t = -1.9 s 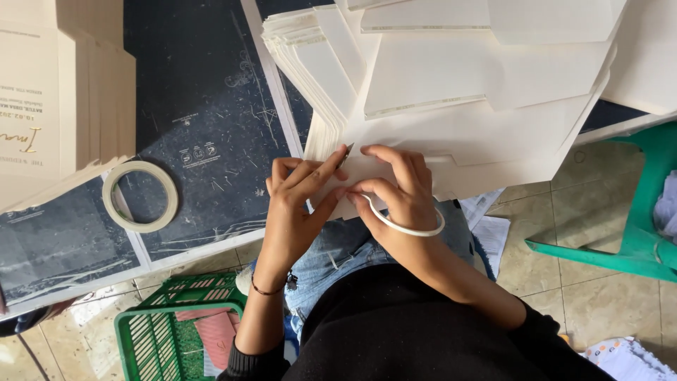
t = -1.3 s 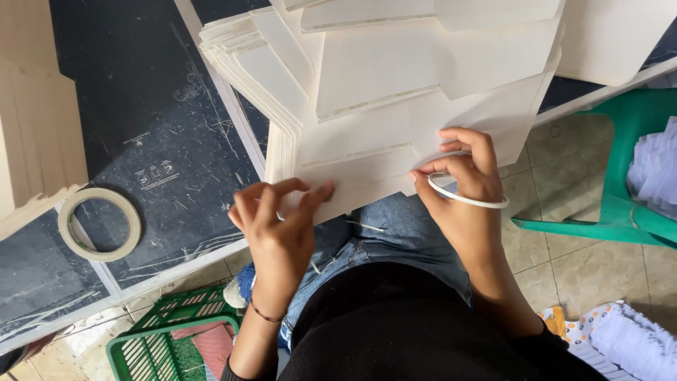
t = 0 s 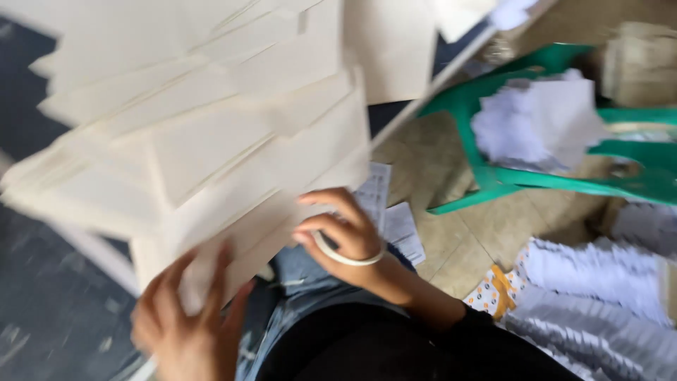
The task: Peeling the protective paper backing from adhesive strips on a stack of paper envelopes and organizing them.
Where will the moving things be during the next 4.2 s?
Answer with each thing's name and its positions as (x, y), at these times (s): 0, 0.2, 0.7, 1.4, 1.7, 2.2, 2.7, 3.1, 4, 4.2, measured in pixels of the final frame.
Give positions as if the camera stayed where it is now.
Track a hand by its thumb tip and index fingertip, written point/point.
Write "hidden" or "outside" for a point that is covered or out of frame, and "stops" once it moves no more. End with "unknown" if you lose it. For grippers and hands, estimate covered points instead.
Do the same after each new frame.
thin white tape roll: (348, 250) (336, 251) (304, 276) (298, 287) (346, 223) (339, 236) (337, 252) (283, 292) (343, 236) (345, 242)
small metal cutter blade: (197, 281) (193, 282) (167, 287) (177, 278) (190, 272) (243, 194) (272, 204) (179, 268) (271, 229) (251, 205)
fanned bunch of cream envelope blanks: (238, 122) (238, 122) (238, 122) (238, 122) (238, 122) (238, 122) (238, 122) (238, 122) (238, 122) (252, 137)
left hand: (252, 280)/(226, 247) (235, 300)/(185, 276) (192, 305)/(144, 287) (212, 302)/(160, 280) (218, 289)/(176, 268) (226, 231)/(233, 202) (258, 238)/(265, 210) (191, 300)/(165, 269) (264, 258)/(260, 231) (236, 232)/(244, 209)
right hand: (298, 232)/(303, 230) (275, 261)/(283, 237) (251, 270)/(249, 270) (244, 275)/(240, 266) (295, 222)/(306, 221) (293, 208)/(296, 209) (287, 229)/(290, 228) (227, 298)/(226, 296) (295, 223)/(303, 224) (295, 211)/(300, 212)

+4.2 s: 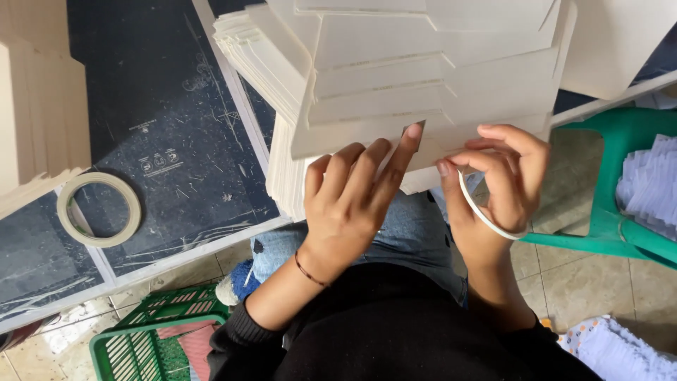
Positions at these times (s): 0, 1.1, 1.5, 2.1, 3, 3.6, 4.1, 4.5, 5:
thin white tape roll: (489, 210) (378, 224) (448, 210) (496, 209) (575, 146) (485, 154) (468, 174) (476, 174) (478, 179)
small metal cutter blade: (416, 130) (310, 175) (312, 182) (416, 157) (256, 122) (285, 147) (360, 129) (399, 142) (416, 134)
fanned bunch of cream envelope blanks: (434, 64) (419, 70) (419, 70) (436, 77) (459, 1) (460, 5) (420, 49) (430, 50) (430, 50)
left hand: (384, 151)/(412, 131) (307, 202)/(303, 166) (317, 207)/(306, 172) (394, 181)/(410, 157) (332, 157)/(251, 129) (334, 179)/(287, 145) (391, 168)/(359, 121) (413, 177)/(395, 133) (414, 172)/(416, 130)
right hand: (449, 156)/(453, 159) (327, 209)/(328, 209) (396, 186)/(405, 186) (442, 164)/(454, 169) (535, 61)/(538, 80) (465, 89)/(460, 84) (428, 128)/(434, 122) (436, 129)/(445, 131) (443, 132)/(446, 134)

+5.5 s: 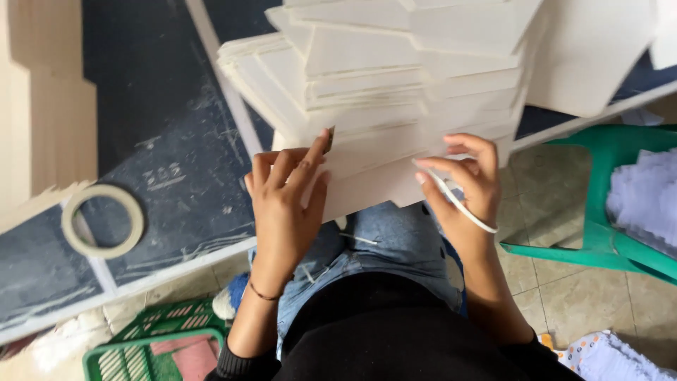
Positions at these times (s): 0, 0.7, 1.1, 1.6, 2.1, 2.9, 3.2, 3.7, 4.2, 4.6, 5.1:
thin white tape roll: (462, 203) (406, 243) (412, 235) (381, 246) (469, 198) (544, 174) (615, 148) (441, 149) (452, 201) (367, 214) (371, 222)
small metal cutter blade: (329, 139) (310, 175) (304, 176) (309, 178) (310, 174) (373, 168) (295, 133) (350, 142) (385, 142) (301, 166) (295, 165)
fanned bunch of cream envelope blanks: (415, 64) (415, 64) (415, 64) (415, 64) (415, 64) (428, 75) (525, 14) (397, 41) (402, 54) stops
left hand: (327, 175)/(331, 134) (315, 215)/(300, 170) (310, 214)/(298, 171) (316, 214)/(300, 173) (320, 211)/(308, 169) (378, 149)/(365, 153) (338, 171)/(289, 134) (379, 185)/(347, 137) (391, 189)/(379, 140) (303, 202)/(296, 161) (307, 207)/(287, 160)
right hand: (419, 172)/(420, 163) (362, 202)/(356, 187) (354, 212)/(348, 207) (331, 215)/(325, 206) (421, 180)/(433, 181) (476, 133)/(493, 147) (561, 87)/(578, 111) (393, 149)/(398, 150) (404, 179)/(410, 174) (321, 210)/(320, 208) (324, 206)/(328, 198)

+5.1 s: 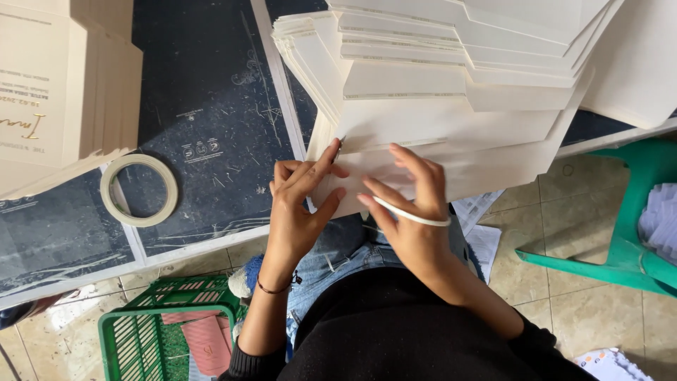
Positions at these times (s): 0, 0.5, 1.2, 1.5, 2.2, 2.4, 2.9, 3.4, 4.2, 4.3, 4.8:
thin white tape roll: (411, 214) (511, 197) (504, 207) (538, 193) (509, 171) (512, 175) (511, 186) (505, 218) (389, 209) (401, 217) (498, 197)
small metal cutter blade: (338, 148) (329, 147) (362, 156) (365, 155) (321, 128) (335, 141) (390, 176) (409, 159) (318, 164) stops
left hand: (345, 192)/(332, 142) (333, 190)/(324, 140) (380, 202)/(351, 152) (375, 200)/(357, 149) (348, 179)/(316, 126) (353, 182)/(332, 140) (358, 212)/(390, 177) (386, 187)/(404, 157) (335, 206)/(310, 161) (336, 204)/(312, 159) (342, 201)/(318, 156)
right hand: (364, 193)/(369, 185) (461, 179)/(461, 181) (453, 187)/(454, 188) (478, 173)/(487, 175) (455, 165)/(464, 166) (460, 162)/(466, 162) (460, 170)/(466, 170) (454, 190)/(461, 190) (343, 206)/(349, 205) (354, 204)/(358, 200) (442, 186)/(457, 191)

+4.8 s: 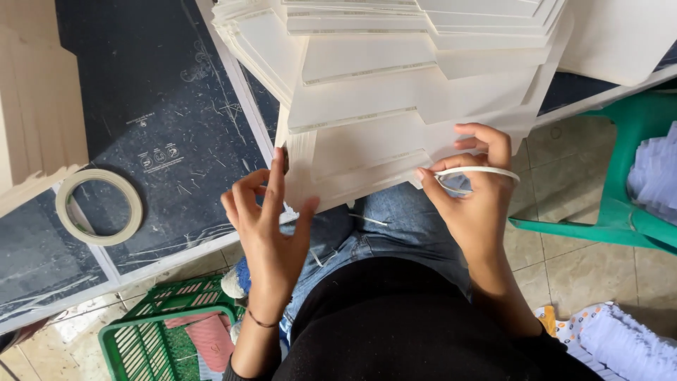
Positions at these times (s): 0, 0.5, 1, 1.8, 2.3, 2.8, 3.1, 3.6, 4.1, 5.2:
thin white tape roll: (476, 175) (496, 171) (469, 196) (362, 208) (473, 181) (490, 170) (476, 168) (581, 99) (472, 84) (357, 167)
small metal cutter blade: (285, 159) (411, 117) (416, 138) (296, 176) (308, 176) (396, 126) (383, 148) (252, 115) (330, 174) (298, 128)
fanned bunch of cream envelope blanks: (423, 23) (423, 23) (423, 23) (423, 23) (423, 23) (423, 23) (423, 23) outside (409, 11) (412, 16)
left hand: (315, 196)/(278, 153) (354, 144)/(406, 115) (384, 164)/(409, 143) (307, 209)/(288, 170) (316, 203)/(302, 169) (377, 152)/(390, 125) (359, 164)/(379, 141) (338, 151)/(246, 127) (352, 177)/(322, 160) (296, 170)/(292, 124)
right hand: (418, 168)/(433, 172) (436, 149)/(447, 157) (418, 160)/(426, 162) (313, 209)/(318, 206) (415, 171)/(428, 173) (430, 156)/(445, 158) (419, 157)/(429, 159) (503, 89)/(537, 108) (418, 93)/(439, 107) (313, 187)/(315, 183)

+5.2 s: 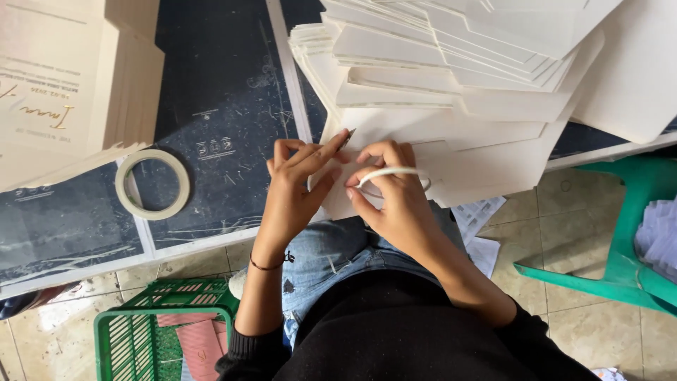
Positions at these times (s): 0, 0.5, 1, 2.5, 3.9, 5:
thin white tape roll: (394, 178) (404, 191) (520, 184) (424, 230) (525, 214) (402, 226)
small metal cutter blade: (348, 138) (342, 138) (341, 140) (335, 162) (441, 139) (344, 172)
left hand: (338, 174)/(345, 133) (342, 182)/(336, 133) (339, 179)/(338, 137) (336, 198)/(331, 153) (417, 161)/(438, 136) (342, 206)/(340, 166)
right hand: (351, 191)/(354, 187) (361, 180)/(363, 164) (465, 169)/(469, 166) (373, 219)/(379, 216) (473, 169)/(489, 181) (355, 210)/(358, 210)

